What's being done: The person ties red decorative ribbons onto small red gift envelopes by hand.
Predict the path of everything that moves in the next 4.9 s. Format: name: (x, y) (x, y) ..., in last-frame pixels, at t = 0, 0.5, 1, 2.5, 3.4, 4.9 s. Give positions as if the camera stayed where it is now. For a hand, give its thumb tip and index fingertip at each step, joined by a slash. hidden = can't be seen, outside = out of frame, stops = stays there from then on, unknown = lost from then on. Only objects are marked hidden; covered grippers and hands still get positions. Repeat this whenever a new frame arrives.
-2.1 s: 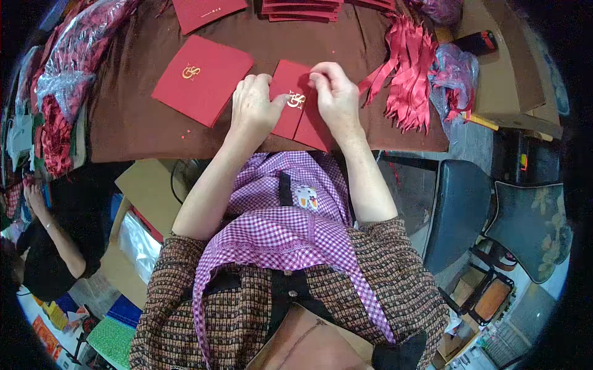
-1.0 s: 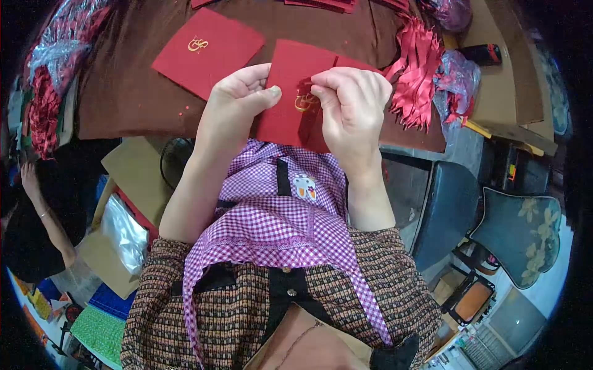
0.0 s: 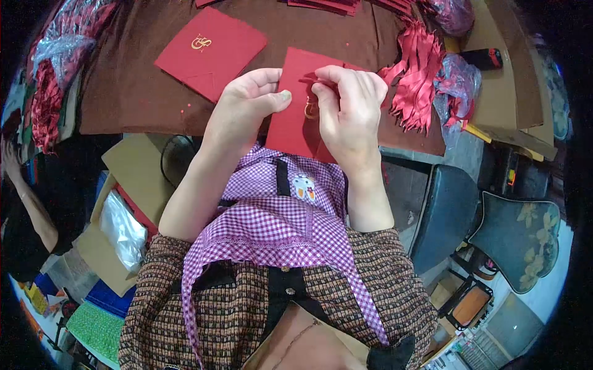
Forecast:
red paper gift bag with gold logo: (308, 105) (305, 108) hidden (304, 115) (303, 110) (320, 112)
red satin ribbon: (391, 74) (388, 78) (389, 80) (385, 82) (389, 83) (316, 79)
right hand: (321, 86)/(319, 80) (314, 83)/(319, 82) (315, 90)/(319, 89) (308, 92)/(314, 83) (316, 87)/(317, 81) (350, 63)/(342, 58)

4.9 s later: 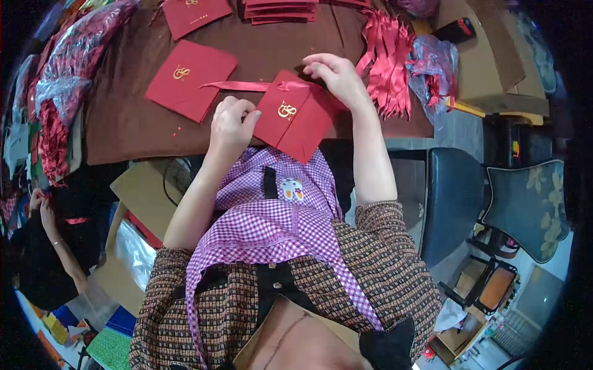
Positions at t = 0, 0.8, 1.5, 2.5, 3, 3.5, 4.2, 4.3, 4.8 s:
red paper gift bag with gold logo: (294, 116) (287, 114) (290, 114) (288, 110) (287, 99) (289, 96) stops
red satin ribbon: (285, 86) (287, 83) (286, 77) (280, 85) (274, 84) (276, 82) (270, 81) (272, 82) (267, 82)
left hand: (256, 113)/(249, 110) (246, 110)/(242, 111) (248, 116)/(250, 108) (252, 115)/(247, 107) (255, 112)/(253, 104) (259, 113)/(258, 106) (261, 116)/(261, 111) stops
right hand: (312, 65)/(306, 62) (358, 87)/(360, 81) (362, 55)/(363, 51) (343, 91)/(345, 72) (287, 108)/(283, 104) (280, 112)/(278, 106) (276, 115)/(281, 115) stops

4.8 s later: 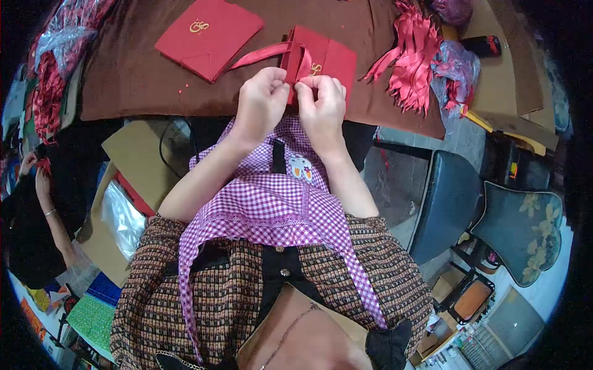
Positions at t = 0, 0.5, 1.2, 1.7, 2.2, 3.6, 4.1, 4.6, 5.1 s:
red paper gift bag with gold logo: (321, 68) (321, 70) (321, 68) (325, 68) (318, 121) (316, 125) (309, 135) (277, 97) (295, 91)
red satin ribbon: (295, 49) (293, 52) (293, 53) (291, 56) (300, 75) (321, 105) (319, 107) (274, 56) (239, 48)
left hand: (286, 84)/(285, 78) (284, 86)/(284, 79) (285, 84)/(289, 79) (284, 86)/(284, 79) (288, 105)/(293, 102) (302, 107)/(309, 103) (287, 109)/(298, 103) (254, 72)/(256, 63) (257, 75)/(252, 64)
right hand: (300, 85)/(306, 85) (294, 88)/(299, 86) (296, 85)/(301, 81) (302, 90)/(302, 78) (320, 98)/(317, 96) (315, 83)/(314, 83) (330, 78)/(325, 86) (323, 171)/(321, 105) (324, 126)/(315, 105)

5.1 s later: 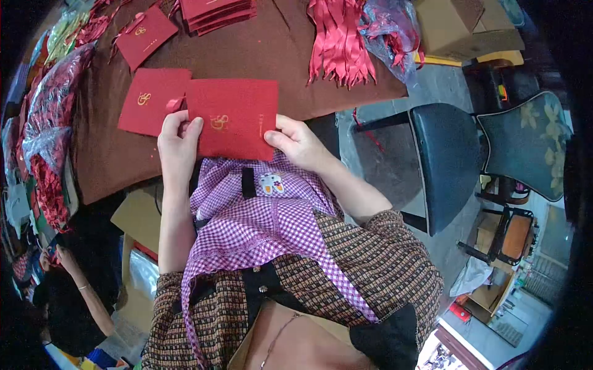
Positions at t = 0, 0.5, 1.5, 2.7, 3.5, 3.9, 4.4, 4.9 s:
red paper gift bag with gold logo: (232, 119) (232, 118) (232, 120) (234, 125) (241, 130) (240, 129) (245, 136) (256, 131)
red satin ribbon: (175, 105) (174, 114) (179, 111) (183, 113) (194, 116) (193, 112) (196, 111) (213, 130)
red satin ribbon: hidden hidden (281, 60) (279, 61) (279, 63) (281, 63) (282, 66) (209, 109)
left hand: (197, 120)/(192, 112) (203, 116)/(202, 109) (209, 113)/(207, 104) (215, 115)/(209, 101) (222, 120)/(220, 106) (220, 111)/(222, 101) (218, 120)/(218, 116) (179, 115)/(174, 107)
right hand: (266, 137)/(252, 123) (314, 83)/(308, 75) (229, 100)/(224, 95) (224, 103)/(226, 98) (231, 108)/(231, 99) (232, 111)/(231, 100) (240, 101)/(239, 99) (251, 94)/(251, 91)

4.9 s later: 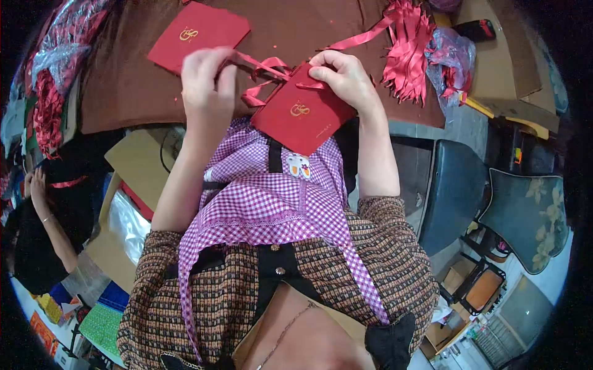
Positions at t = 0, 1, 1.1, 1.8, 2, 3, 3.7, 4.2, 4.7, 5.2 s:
red paper gift bag with gold logo: (304, 110) (305, 93) (309, 85) (304, 76) (304, 77) (309, 74) (310, 70) (318, 76) (307, 78) (309, 77)
red satin ribbon: (258, 92) (271, 42) (271, 40) (262, 39) (262, 39) (262, 39) (263, 36) (278, 42) (265, 49) (266, 47)
red satin ribbon: (271, 70) (351, 66) (342, 60) (313, 52) (314, 52) (316, 53) (318, 55) (321, 68) (315, 65) (316, 64)
left hand: (233, 65)/(231, 53) (276, 78)/(266, 80) (276, 69)/(267, 71) (256, 77)/(258, 68) (265, 90)/(261, 83) (268, 90)/(268, 81) (270, 90)/(269, 78) (267, 85)/(272, 79) (265, 85)/(263, 78) (267, 83)/(265, 78)
right hand: (313, 71)/(312, 68) (439, 76)/(432, 66) (457, 88)/(444, 73) (291, 86)/(289, 80) (291, 86)/(290, 80) (284, 86)/(289, 84) (285, 89)/(291, 87) (282, 93)/(289, 89) stops

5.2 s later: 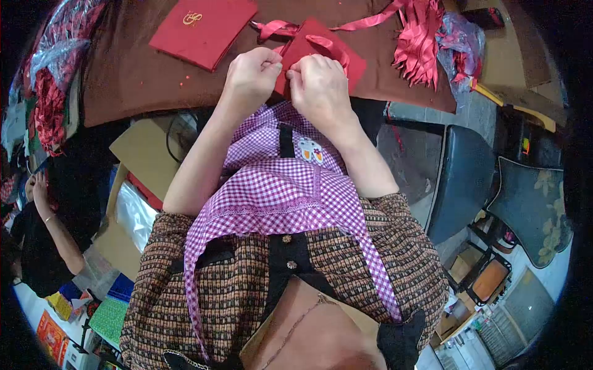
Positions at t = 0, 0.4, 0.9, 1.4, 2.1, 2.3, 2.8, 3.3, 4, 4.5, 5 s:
red paper gift bag with gold logo: (321, 57) (323, 53) (323, 55) (331, 60) (316, 110) (313, 112) (301, 89) (295, 88) (304, 92) (297, 92) (307, 98)
red satin ribbon: (275, 28) (281, 25) (280, 27) (296, 27) (300, 52) (308, 62) (279, 36) (277, 41) (278, 33) (267, 35) (278, 44)
red satin ribbon: (328, 44) (331, 40) (332, 42) (344, 50) (314, 115) (281, 78) (301, 61) (309, 68) (308, 53) (309, 63) (318, 65)
left hand: (277, 64)/(275, 59) (285, 59)/(286, 56) (287, 66)/(285, 58) (291, 72)/(297, 64) (285, 87)/(282, 84) (230, 44)/(234, 45) (288, 85)/(293, 81) (283, 87)/(285, 84) (290, 75)/(296, 73) (274, 76)/(283, 77) (290, 92)/(293, 92)
right hand: (292, 73)/(299, 72) (300, 72)/(304, 65) (300, 73)/(305, 69) (306, 77)/(311, 75) (318, 93)/(313, 89) (321, 98)/(321, 100) (320, 50)/(315, 41) (327, 47)/(330, 44) (319, 53)/(331, 46) (338, 60)/(341, 53) (359, 24)/(368, 34)

